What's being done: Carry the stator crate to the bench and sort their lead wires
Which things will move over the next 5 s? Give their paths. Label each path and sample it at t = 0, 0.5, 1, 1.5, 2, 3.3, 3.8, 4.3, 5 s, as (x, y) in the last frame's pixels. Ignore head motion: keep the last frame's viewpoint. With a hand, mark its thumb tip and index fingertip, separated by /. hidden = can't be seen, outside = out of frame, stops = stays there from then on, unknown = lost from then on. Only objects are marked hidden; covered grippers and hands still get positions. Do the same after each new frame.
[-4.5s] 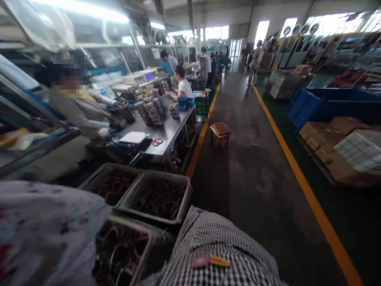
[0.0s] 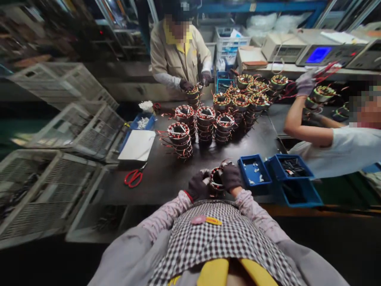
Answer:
left hand: (211, 180)/(213, 176) (215, 187)/(216, 185) unknown

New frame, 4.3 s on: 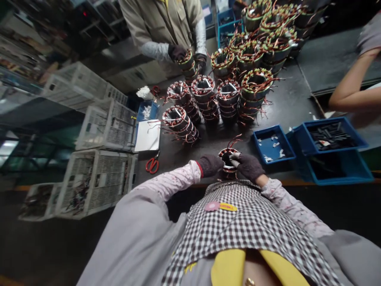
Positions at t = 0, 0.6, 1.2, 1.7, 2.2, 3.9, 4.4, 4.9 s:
blue bin of black sleeves: (329, 137) (329, 137) (329, 137) (329, 137) (329, 137) hidden (344, 166) (344, 166)
bunch of thin black sleeves: hidden hidden hidden hidden hidden hidden (237, 140) (235, 149)
left hand: (219, 169)/(219, 170) (220, 172)/(218, 170) (219, 174)/(222, 174) (220, 169)/(222, 159) (225, 170)/(230, 164) unknown
right hand: (233, 161)/(229, 159) (225, 167)/(224, 164) (219, 169)/(222, 170) (269, 148)/(270, 146) (276, 150)/(273, 147) unknown

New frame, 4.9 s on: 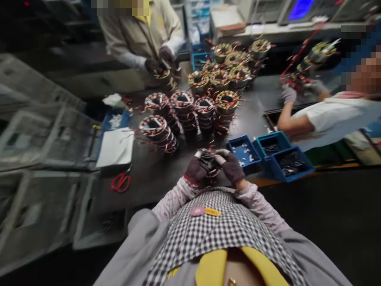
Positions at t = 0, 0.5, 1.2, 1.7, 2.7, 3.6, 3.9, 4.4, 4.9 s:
bunch of thin black sleeves: (214, 156) (224, 165) (227, 171) (231, 173) (226, 175) (225, 164) (229, 175) (222, 173) (218, 174)
right hand: (213, 157)/(210, 156) (225, 159)/(226, 160) (227, 164)/(227, 167) (232, 168)/(232, 168) (225, 169)/(225, 172) (228, 163)/(226, 162) (230, 171)/(228, 171) (223, 170)/(223, 171) (217, 174)/(215, 172)

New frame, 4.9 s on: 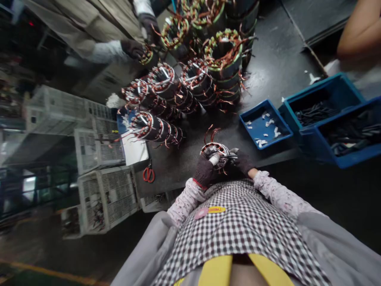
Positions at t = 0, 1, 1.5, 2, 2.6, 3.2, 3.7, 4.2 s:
stack of white-laced stators: (214, 156) (187, 168) stops
stack of white-laced stators: (199, 82) (197, 88) (206, 101) (211, 137) stops
bunch of thin black sleeves: (232, 157) hidden hidden (225, 152) (227, 155) (220, 150) (225, 152) (228, 157)
left hand: (223, 154)/(220, 152) (174, 70)/(170, 67) (195, 87)/(197, 83) (193, 136)/(196, 127) (189, 141)/(192, 130) (200, 149)/(205, 141) (194, 138)/(197, 129) (197, 137)/(200, 133)

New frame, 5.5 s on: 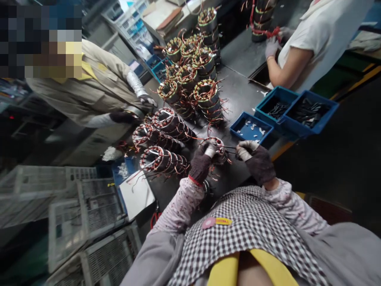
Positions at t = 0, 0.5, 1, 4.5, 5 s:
stack of white-laced stators: (205, 190) (205, 190) (205, 190) (213, 181) (211, 180)
stack of white-laced stators: (213, 152) (215, 151) (213, 149) (208, 141) (208, 141)
bunch of thin black sleeves: (235, 151) (233, 160) (229, 147) hidden hidden
left hand: (217, 143)/(216, 142) (209, 140)/(209, 140) (227, 152)/(224, 147) (217, 188)/(213, 177) (224, 187)/(220, 178)
right hand: (233, 149)/(233, 148) (232, 156)/(229, 155) (233, 145)/(232, 141) (211, 168)/(209, 166) (198, 168)/(195, 166)

